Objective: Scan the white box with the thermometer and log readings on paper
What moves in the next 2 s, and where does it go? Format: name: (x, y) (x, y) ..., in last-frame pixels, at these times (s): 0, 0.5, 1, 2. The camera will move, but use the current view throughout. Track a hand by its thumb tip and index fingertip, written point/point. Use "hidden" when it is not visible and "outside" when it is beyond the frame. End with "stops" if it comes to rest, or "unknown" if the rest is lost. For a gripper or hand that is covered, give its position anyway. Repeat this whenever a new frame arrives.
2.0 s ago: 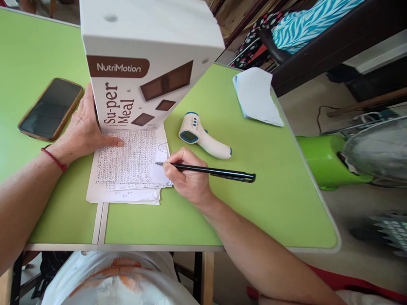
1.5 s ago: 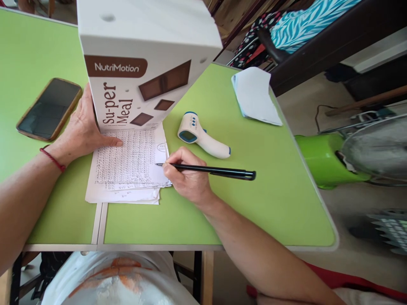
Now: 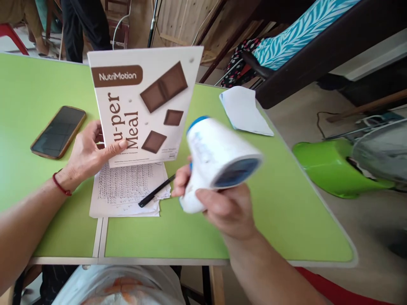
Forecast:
white NutriMotion box: (142, 105) (148, 110) (151, 111) (141, 92)
white and blue infrared thermometer: (213, 163) (170, 172) (172, 175) (206, 146)
left hand: (130, 143)/(118, 130) (137, 152)/(125, 138) (136, 154)/(125, 137) (128, 141)/(115, 118)
right hand: (188, 190)/(188, 177) (164, 189)/(160, 184) (169, 188)/(157, 180) (185, 170)/(191, 154)

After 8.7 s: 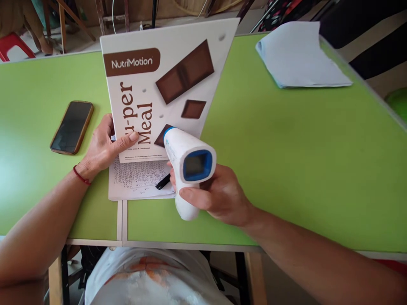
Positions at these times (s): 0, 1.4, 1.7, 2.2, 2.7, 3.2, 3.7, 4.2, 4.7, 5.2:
white NutriMotion box: (163, 89) (138, 79) (139, 85) (141, 82) stops
black pen: (165, 180) (165, 180) (165, 180) (294, 160) (238, 158) (231, 163) (234, 161) (234, 162) (234, 164) (236, 160)
white and blue infrared thermometer: (189, 166) (207, 121) (205, 126) (213, 126) stops
left hand: (137, 140)/(129, 120) (125, 128)/(114, 101) (131, 133)/(121, 106) (138, 143)/(122, 118) (136, 145)/(126, 121) stops
right hand: (175, 191)/(178, 181) (206, 129)/(209, 113) (204, 137)/(205, 125) (208, 150)/(214, 153) (183, 160)/(190, 162) (180, 161)/(187, 165) (182, 160)/(188, 165) (183, 160)/(189, 165) (183, 160)/(190, 166) (187, 160)/(191, 164)

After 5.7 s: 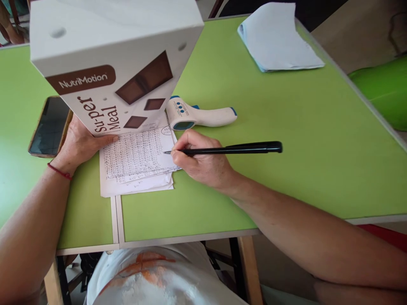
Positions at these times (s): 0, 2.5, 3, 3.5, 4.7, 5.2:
white NutriMotion box: (116, 69) hidden hidden hidden (123, 77) (130, 74)
black pen: (224, 150) hidden hidden (202, 114) (131, 172) (131, 172)
white and blue infrared thermometer: (196, 115) (196, 115) (196, 115) (196, 115) (179, 155) (162, 157)

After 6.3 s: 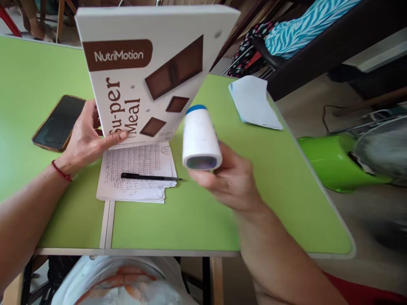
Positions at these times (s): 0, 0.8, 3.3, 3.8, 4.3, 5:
white NutriMotion box: (149, 78) (148, 87) hidden (151, 90) stops
black pen: (151, 177) (151, 177) (207, 178) (210, 178) (209, 177) (214, 178)
white and blue infrared thermometer: (201, 141) (187, 149) stops
left hand: (130, 137)/(115, 107) (129, 144)/(119, 99) unknown
right hand: (187, 168)/(187, 154) (181, 168)/(175, 167) (168, 171)/(170, 176) (169, 171)/(171, 176) (169, 172)/(171, 177) (173, 170)/(174, 175)

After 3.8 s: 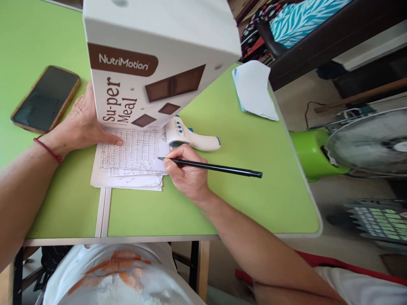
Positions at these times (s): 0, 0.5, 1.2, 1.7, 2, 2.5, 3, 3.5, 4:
white NutriMotion box: (153, 66) (152, 66) (151, 66) (152, 66) (150, 65) (150, 64) (146, 59) (147, 59) (165, 90)
black pen: (211, 167) (210, 166) (215, 167) (211, 166) (224, 171) (164, 195) (146, 180) stops
white and blue infrared thermometer: (189, 136) (189, 136) (189, 136) (189, 136) (189, 136) (189, 136) (189, 136) (245, 124) (185, 168)
right hand: (167, 160)/(169, 164) (167, 160)/(169, 166) (171, 159)/(172, 164) (168, 160)/(171, 165) (175, 158)/(177, 162) (178, 171)/(170, 176) (180, 159)/(178, 147) (202, 150)/(210, 133) (171, 187)/(165, 180)

